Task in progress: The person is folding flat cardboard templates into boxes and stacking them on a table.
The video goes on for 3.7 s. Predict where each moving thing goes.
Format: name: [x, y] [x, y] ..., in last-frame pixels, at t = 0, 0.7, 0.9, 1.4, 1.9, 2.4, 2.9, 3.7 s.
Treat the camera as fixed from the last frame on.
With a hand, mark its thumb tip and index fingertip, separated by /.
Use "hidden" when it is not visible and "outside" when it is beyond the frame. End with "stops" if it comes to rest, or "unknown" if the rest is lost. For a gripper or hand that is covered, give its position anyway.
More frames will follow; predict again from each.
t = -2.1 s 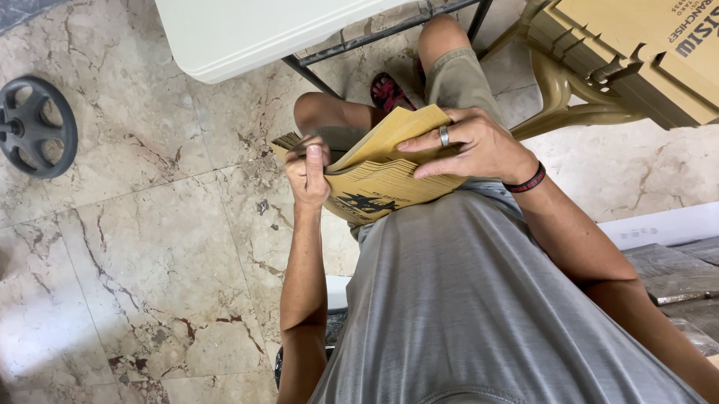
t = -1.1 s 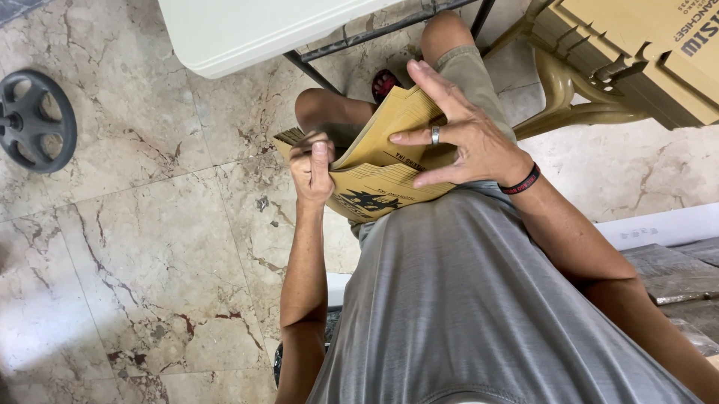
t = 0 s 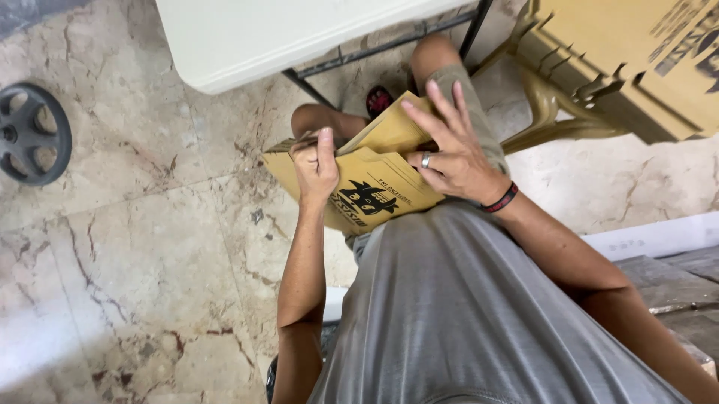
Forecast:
bundle of flat printed cardboard box templates: [359, 174] [396, 154] [386, 160] [407, 170] [369, 178] [429, 143] [424, 145] [411, 143]
thin batch of printed cardboard box templates: hidden [394, 163] [384, 170] [397, 154] [462, 124] outside [670, 33] [659, 17]
left hand: [321, 134]/[333, 167] [438, 54]/[440, 89] [414, 54]/[429, 83] [237, 138]/[229, 118] [319, 158]/[276, 145] [324, 159]/[280, 149] [323, 160]/[279, 150] [309, 189]/[291, 176]
right hand: [409, 159]/[407, 165] [466, 134]/[473, 134] [456, 149]/[450, 124] [572, 141]/[571, 114] [616, 124]/[625, 127] outside outside [530, 125]/[531, 113]

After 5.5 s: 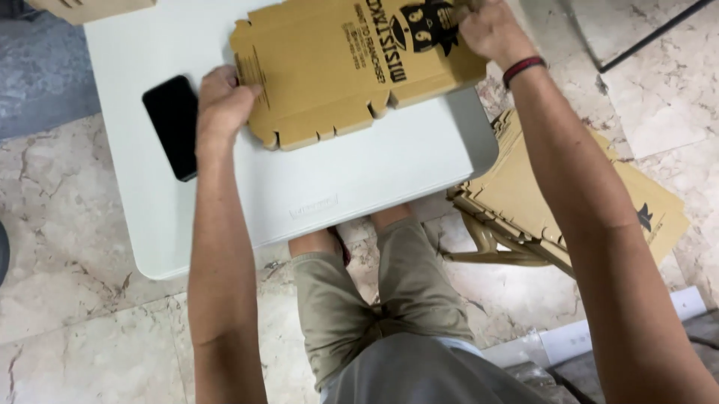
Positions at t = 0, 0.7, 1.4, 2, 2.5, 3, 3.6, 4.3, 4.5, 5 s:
bundle of flat printed cardboard box templates: [359, 65] [366, 61] [368, 66] [358, 80] stops
thick stack of printed cardboard box templates: [556, 204] [556, 204] [556, 204] [556, 204] [556, 204] [566, 188] [564, 189] [571, 199] [567, 218] [639, 257]
left hand: [257, 82]/[229, 63] [305, 143]/[266, 125] [305, 147]/[267, 125] [347, 246]/[320, 225] [497, 263]/[477, 248] [533, 218]/[525, 216] [532, 216]/[519, 213] [514, 219]/[497, 223] [504, 235]/[486, 231] [539, 322]/[531, 265]
right hand: [478, 3]/[475, 16] [489, 77]/[499, 84] [488, 86]/[490, 88] [468, 305]/[468, 307] [577, 153]/[614, 125] [561, 151]/[582, 138] [555, 152]/[581, 137] [578, 173]/[584, 156] [594, 210]/[595, 208] [694, 282]/[697, 249]

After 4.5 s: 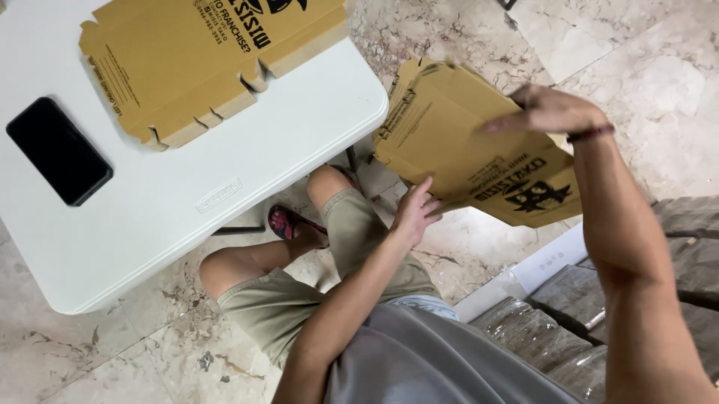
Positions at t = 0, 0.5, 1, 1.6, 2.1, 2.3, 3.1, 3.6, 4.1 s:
thick stack of printed cardboard box templates: [477, 144] [529, 145] [323, 198] [202, 102] [183, 113] [199, 96] [210, 101] [210, 89] [241, 190]
left hand: [429, 178]/[419, 182] [450, 240]/[439, 191] [280, 292]/[249, 257] [162, 142]/[131, 108] [19, 204]/outside [90, 186]/[34, 163] [95, 182]/[34, 164] [87, 180]/[30, 164] [141, 301]/[94, 300]
right hand: [490, 126]/[496, 126] [587, 165]/[585, 135] [376, 218]/[387, 217] [327, 82]/outside [315, 35]/outside [315, 24]/outside outside [319, 15]/outside [332, 208]/[372, 202]

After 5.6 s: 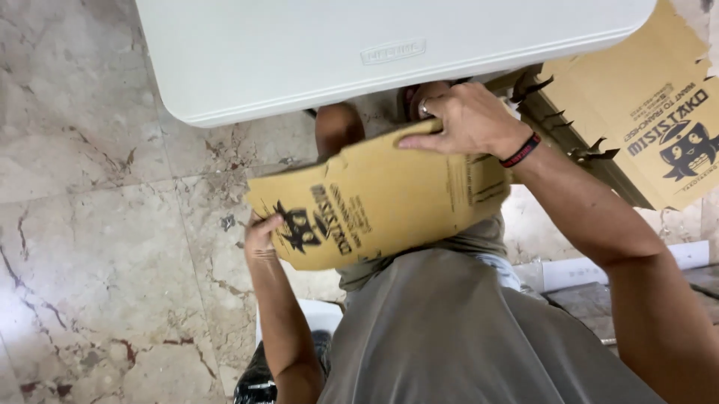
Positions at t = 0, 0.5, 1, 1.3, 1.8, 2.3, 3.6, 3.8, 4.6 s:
thick stack of printed cardboard box templates: [380, 196] [412, 202] [411, 247] [398, 245] [391, 243] [408, 258] [404, 282] [409, 264] [407, 262]
left hand: [282, 211]/[277, 186] [320, 175]/[290, 145] [348, 185]/[357, 216] [335, 178]/[346, 208] [309, 178]/[328, 194] [299, 209]/[319, 230] [291, 238]/[317, 258] [289, 235]/[311, 253] [291, 231]/[315, 252]
right hand: [407, 149]/[434, 128] [389, 158]/[436, 142] [361, 229]/[396, 202] [355, 230]/[394, 217] [348, 227]/[360, 208] [488, 263]/[456, 247] [469, 293]/[459, 287] [461, 258]/[438, 241] [464, 278]/[444, 254]

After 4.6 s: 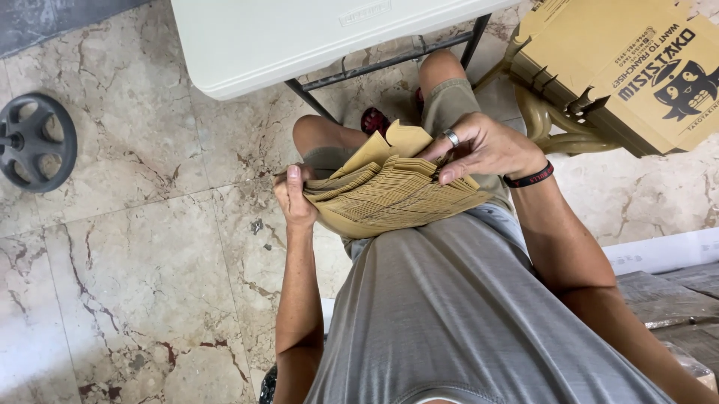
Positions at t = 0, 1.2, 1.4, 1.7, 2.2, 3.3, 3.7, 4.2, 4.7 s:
thick stack of printed cardboard box templates: [391, 185] [392, 183] [391, 183] [389, 180] [390, 180] [390, 180] [390, 178] [390, 175] [377, 176]
right hand: [437, 185]/[417, 164] [432, 176]/[414, 156] [430, 167]/[411, 155] [424, 181]/[407, 153] [425, 168]/[408, 145] [422, 160]/[403, 130] [412, 187]/[392, 148] [413, 178]/[396, 146] [413, 146]/[386, 141]

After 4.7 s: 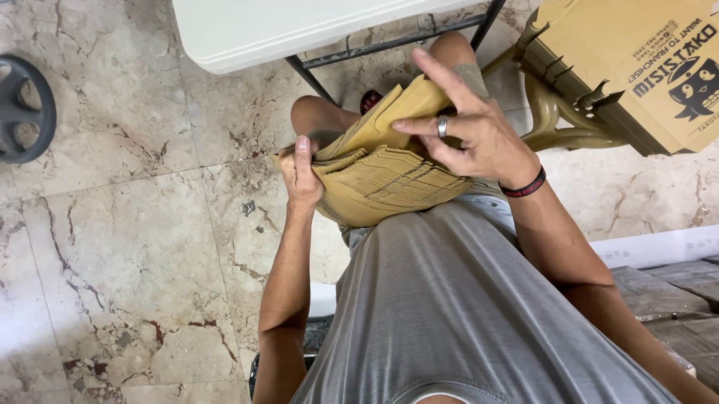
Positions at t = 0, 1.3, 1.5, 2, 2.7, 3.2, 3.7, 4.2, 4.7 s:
right hand: [426, 132]/[397, 125] [406, 141]/[398, 110] [409, 127]/[384, 121] [405, 178]/[382, 122] [405, 172]/[385, 124] [408, 146]/[370, 139] [396, 184]/[372, 140] [390, 164]/[374, 141] [390, 174]/[361, 140]

